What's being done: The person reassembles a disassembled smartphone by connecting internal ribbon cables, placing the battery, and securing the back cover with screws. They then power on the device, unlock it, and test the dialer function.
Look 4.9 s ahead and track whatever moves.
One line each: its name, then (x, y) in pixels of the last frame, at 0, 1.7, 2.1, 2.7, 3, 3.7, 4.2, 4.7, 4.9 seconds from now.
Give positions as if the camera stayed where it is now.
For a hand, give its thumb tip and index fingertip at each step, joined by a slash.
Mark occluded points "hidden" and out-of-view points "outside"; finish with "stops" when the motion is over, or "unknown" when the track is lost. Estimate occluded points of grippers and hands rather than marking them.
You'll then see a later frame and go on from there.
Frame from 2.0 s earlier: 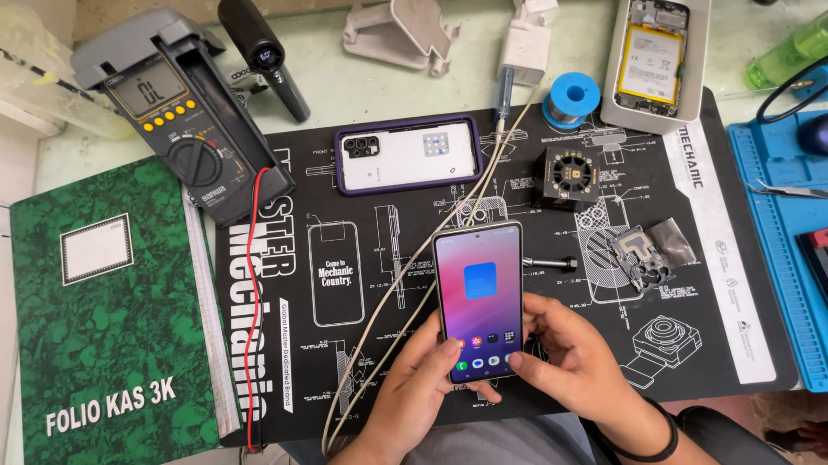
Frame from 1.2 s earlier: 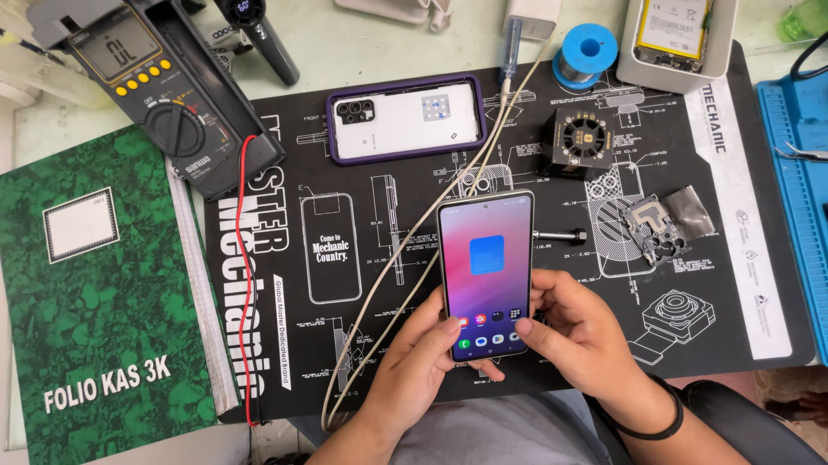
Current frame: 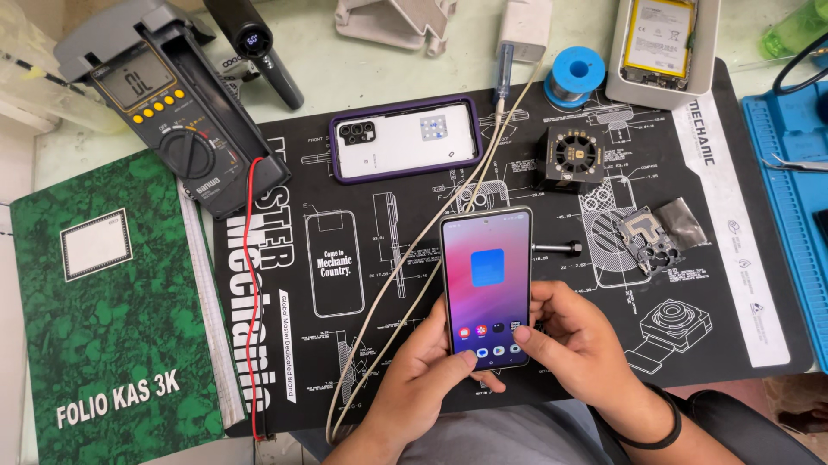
smartphone with lit screen: (488, 289) (454, 292) (468, 288) (473, 269) stops
left hand: (473, 353)/(479, 284) (455, 348)/(447, 293) (469, 344)/(458, 283) (468, 346)/(441, 254) (476, 343)/(449, 256) (466, 352)/(436, 258) (463, 344)/(430, 261) (460, 336)/(433, 260) (460, 332)/(433, 258)

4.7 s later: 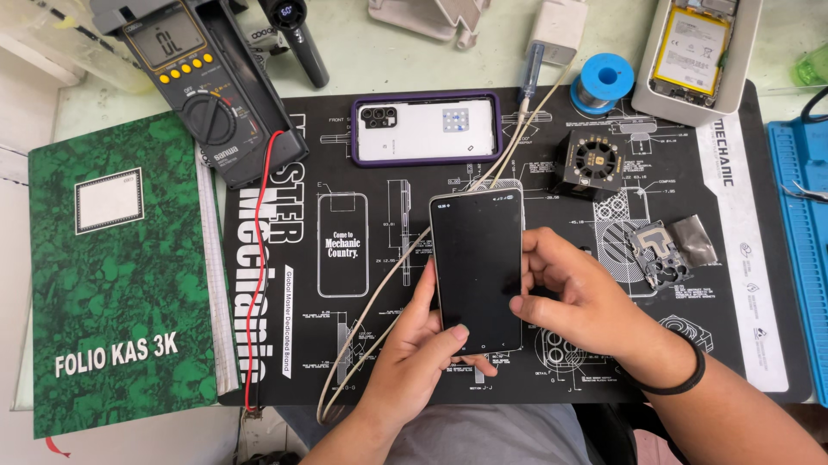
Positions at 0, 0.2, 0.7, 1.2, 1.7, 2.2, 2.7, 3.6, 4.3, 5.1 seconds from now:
smartphone with lit screen: (477, 271) (479, 269) (482, 269) (480, 267) (480, 264) (479, 263) (478, 264) (486, 254) stops
left hand: (459, 332)/(439, 254) (459, 327)/(440, 252) (460, 323)/(441, 250) (460, 321)/(435, 250) (471, 333)/(455, 251) (466, 350)/(447, 248) (474, 343)/(450, 247) (457, 320)/(437, 241) (468, 316)/(436, 244) (470, 328)/(438, 248)
right hand: (516, 308)/(506, 261) (517, 305)/(507, 260) (517, 304)/(510, 264) (520, 306)/(506, 262) (522, 312)/(503, 255) (523, 323)/(498, 240) (526, 321)/(498, 243) (528, 311)/(502, 237) (521, 315)/(502, 245) (507, 296)/(503, 245)

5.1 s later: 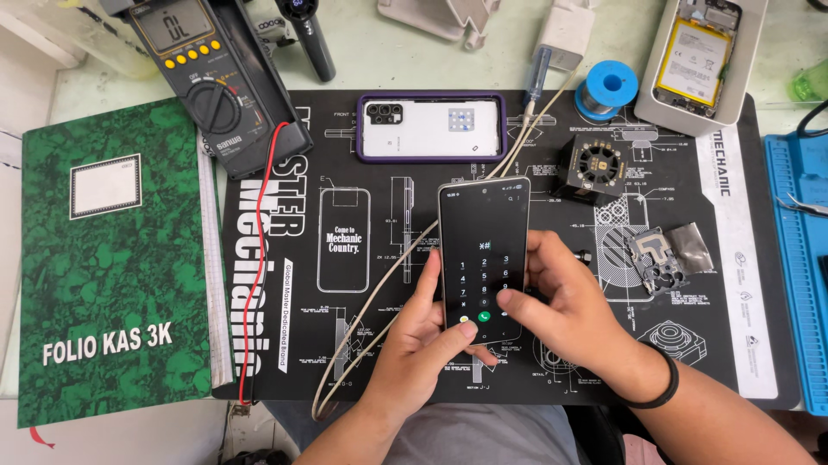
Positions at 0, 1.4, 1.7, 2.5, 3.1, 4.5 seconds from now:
left hand: (467, 328)/(437, 248) (455, 323)/(428, 248) (452, 324)/(426, 249) (453, 328)/(426, 251) (435, 312)/(431, 253) (436, 321)/(424, 257)
right hand: (504, 297)/(503, 247) (511, 312)/(495, 249) (509, 309)/(493, 250) (503, 308)/(494, 258) (510, 306)/(498, 261) (501, 309)/(497, 272)

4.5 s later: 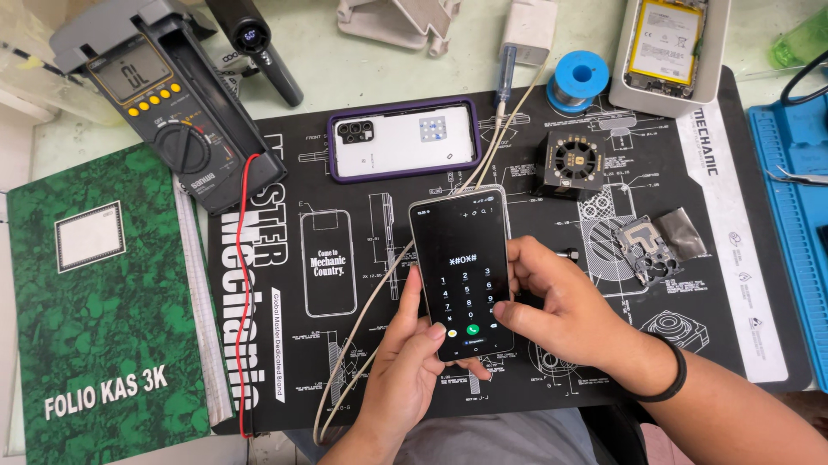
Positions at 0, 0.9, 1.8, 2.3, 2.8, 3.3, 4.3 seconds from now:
smartphone with lit screen: (463, 274) (465, 274) (465, 274) (464, 273) (466, 273) (481, 269) (475, 275)
left hand: (434, 331)/(417, 266) (440, 331)/(419, 266) (441, 331)/(419, 266) (440, 328)/(420, 265) (443, 328)/(421, 263) (459, 320)/(436, 260) (454, 326)/(432, 264)
right hand: (498, 313)/(490, 275) (500, 313)/(492, 276) (499, 311)/(491, 275) (497, 310)/(490, 274) (499, 307)/(490, 271) (512, 298)/(496, 257) (505, 304)/(491, 266)

